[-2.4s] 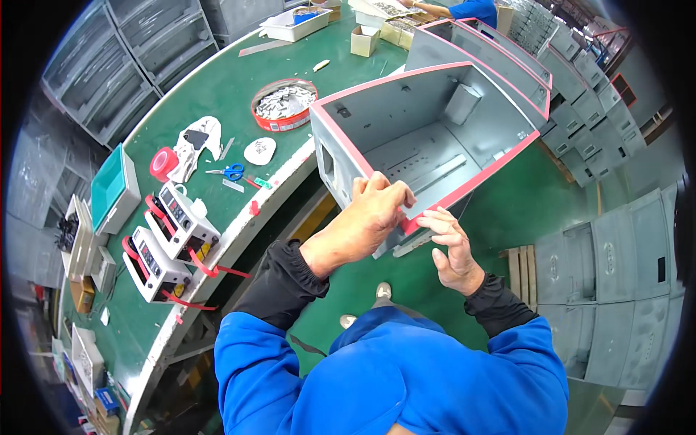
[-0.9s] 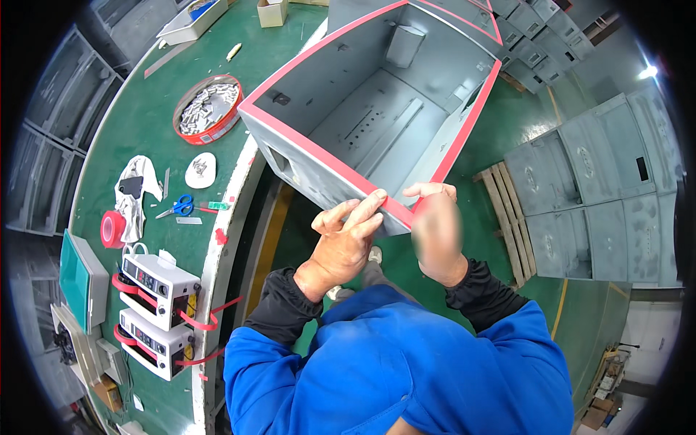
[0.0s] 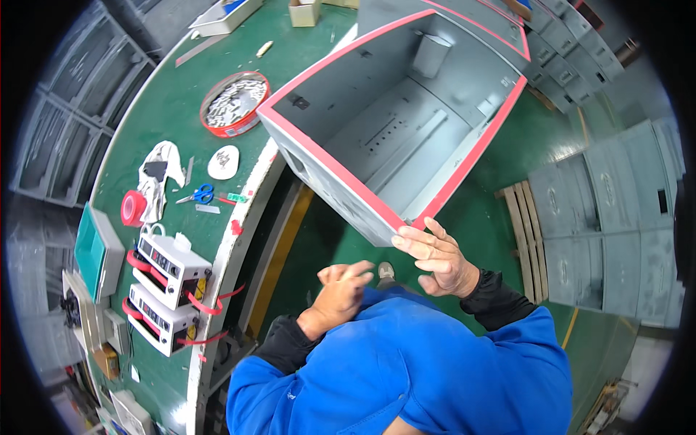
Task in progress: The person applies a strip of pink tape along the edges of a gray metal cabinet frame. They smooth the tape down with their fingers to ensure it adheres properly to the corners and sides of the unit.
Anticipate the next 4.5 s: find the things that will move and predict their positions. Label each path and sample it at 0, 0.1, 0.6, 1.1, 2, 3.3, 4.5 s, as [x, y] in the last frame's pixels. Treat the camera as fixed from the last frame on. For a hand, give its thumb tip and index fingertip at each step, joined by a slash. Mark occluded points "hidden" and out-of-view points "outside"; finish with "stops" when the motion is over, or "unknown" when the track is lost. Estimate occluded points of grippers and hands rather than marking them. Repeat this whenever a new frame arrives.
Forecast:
gray metal cabinet with pink-taped rim: [391, 128] [391, 128] [391, 128] [391, 128] [399, 128] [404, 109] [404, 109]
strip of pink tape: [204, 340] [204, 340] [204, 340] [191, 338] [477, 218] [544, 61] [511, 54]
left hand: [358, 289]/[372, 276] [334, 291]/[337, 276] [230, 369]/[226, 377] [204, 336]/[198, 338] [461, 225]/[466, 212] [529, 94]/[529, 78] [516, 112]/[522, 93]
right hand: [424, 273]/[430, 268] [435, 266]/[437, 265] [452, 263]/[445, 251] [490, 270]/[491, 270] [492, 242]/[473, 241] [539, 58]/[534, 60] [501, 59]/[493, 46]

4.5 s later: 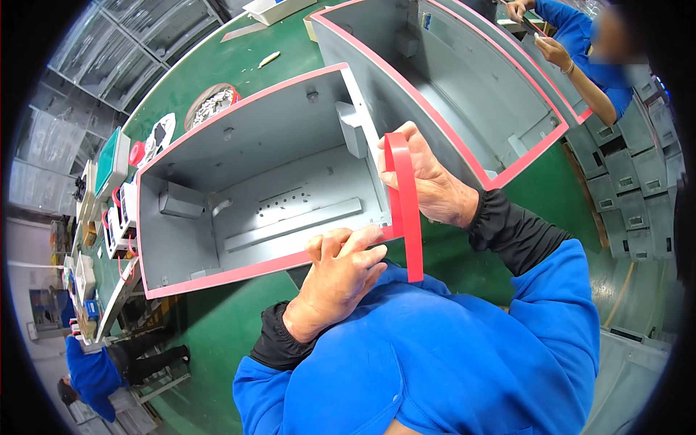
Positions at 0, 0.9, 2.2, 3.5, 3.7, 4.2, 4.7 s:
strip of pink tape: [402, 174] [368, 119] [374, 143] [373, 146] [378, 140] [366, 130] [371, 146]
left hand: [375, 268]/[385, 250] [376, 279]/[385, 264] [375, 275]/[388, 265] [374, 272]/[387, 266] [374, 273]/[388, 269] [376, 279]/[384, 278] [380, 279]/[385, 279]
right hand: [383, 178]/[382, 149] [381, 178]/[367, 152] [378, 180]/[361, 157] [377, 179]/[365, 159] [377, 164]/[370, 155] [369, 158]/[370, 154] [365, 143]/[375, 145]

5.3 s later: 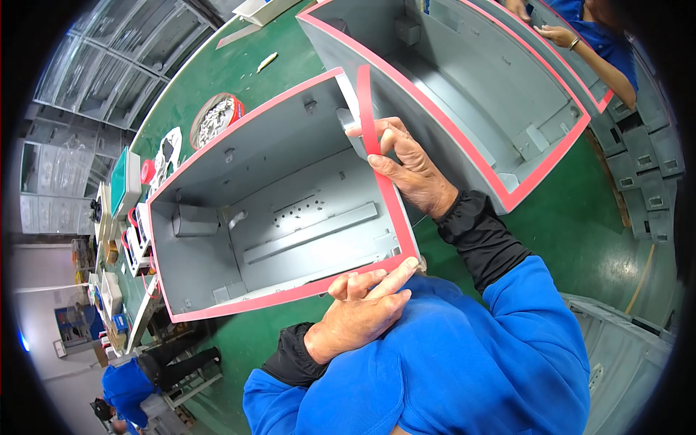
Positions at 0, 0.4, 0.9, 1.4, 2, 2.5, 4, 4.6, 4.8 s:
strip of pink tape: [375, 161] [374, 152] [380, 155] [368, 141] [394, 164] [482, 142] [383, 185] [372, 167] [369, 166]
left hand: [393, 297]/[400, 299] [399, 297]/[401, 297] [335, 231]/[337, 194] [343, 78]/[334, 59] [373, 84]/[372, 21] [479, 187]/[479, 31] [359, 112]/[340, 90] [342, 93]/[338, 87] [337, 91]/[333, 87]
right hand: [368, 160]/[384, 162] [369, 161]/[385, 162] [379, 160]/[380, 145] [374, 169]/[380, 150] [406, 215]/[415, 182] [471, 220]/[490, 212] [427, 208]/[435, 191] [386, 205]/[394, 204] [378, 198]/[390, 191]

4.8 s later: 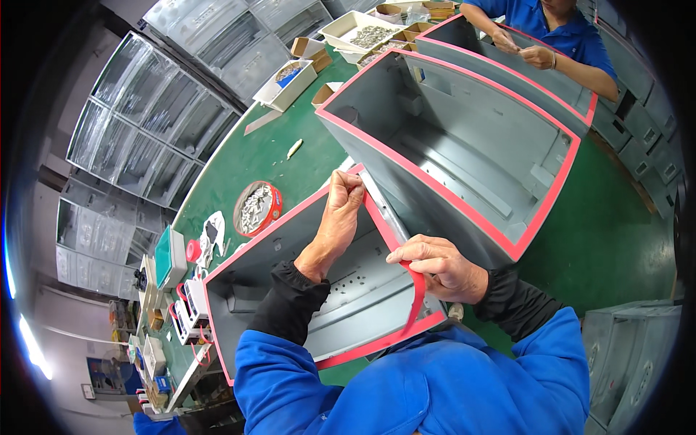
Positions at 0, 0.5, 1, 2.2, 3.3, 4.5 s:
strip of pink tape: [396, 248] [391, 226] [395, 237] [390, 237] [393, 230] [399, 240]
left hand: [361, 187]/[358, 184] [355, 167]/[348, 156] [354, 170]/[348, 160] [350, 169]/[346, 158] [340, 175]/[337, 156] [351, 210]/[358, 171]
right hand: [406, 273]/[413, 268] [391, 233]/[398, 226] [390, 237]/[397, 230] [388, 240]/[400, 231] [396, 236]/[402, 231] [410, 255]/[411, 254]

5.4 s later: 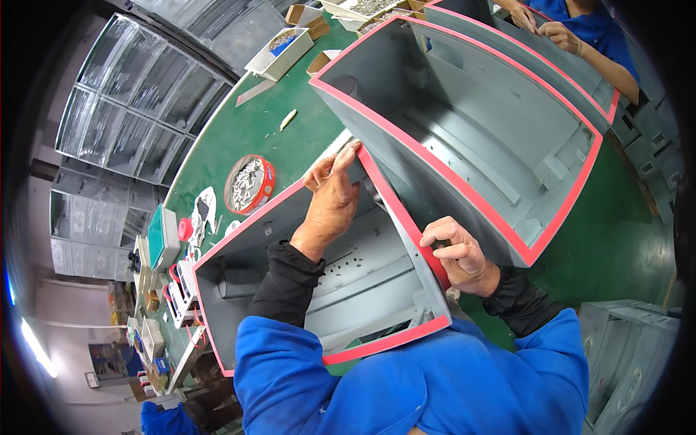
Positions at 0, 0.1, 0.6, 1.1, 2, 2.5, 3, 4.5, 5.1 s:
strip of pink tape: [410, 226] [411, 225] [412, 228] [407, 237] [406, 233] [403, 231] [403, 235] [392, 238] [396, 237]
right hand: [437, 251]/[439, 256] [438, 255]/[440, 261] [449, 281]/[458, 289] [432, 295]/[434, 302] [433, 298]/[447, 305] [433, 297]/[449, 304] [437, 301]/[454, 307] [443, 296]/[456, 311] [441, 298]/[455, 309]

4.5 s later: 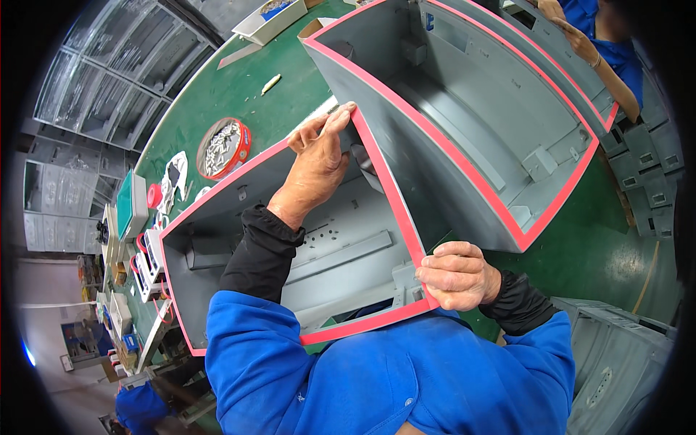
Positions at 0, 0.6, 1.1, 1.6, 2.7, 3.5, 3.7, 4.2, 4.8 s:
gray metal cabinet with pink-taped rim: [309, 241] [309, 241] [309, 241] [309, 241] [309, 241] [309, 241] [309, 241] [309, 241] [276, 255]
strip of pink tape: [397, 204] [396, 205] [397, 204] [397, 206] [397, 210] [406, 225] [406, 225] [406, 225] [415, 190]
right hand: [431, 275]/[445, 291] [429, 277]/[444, 290] [428, 277]/[444, 289] [428, 278]/[444, 289] [452, 299]/[460, 301] [463, 306]/[472, 305] [451, 309]/[456, 311] [446, 313]/[437, 297] [376, 106]/[369, 101]

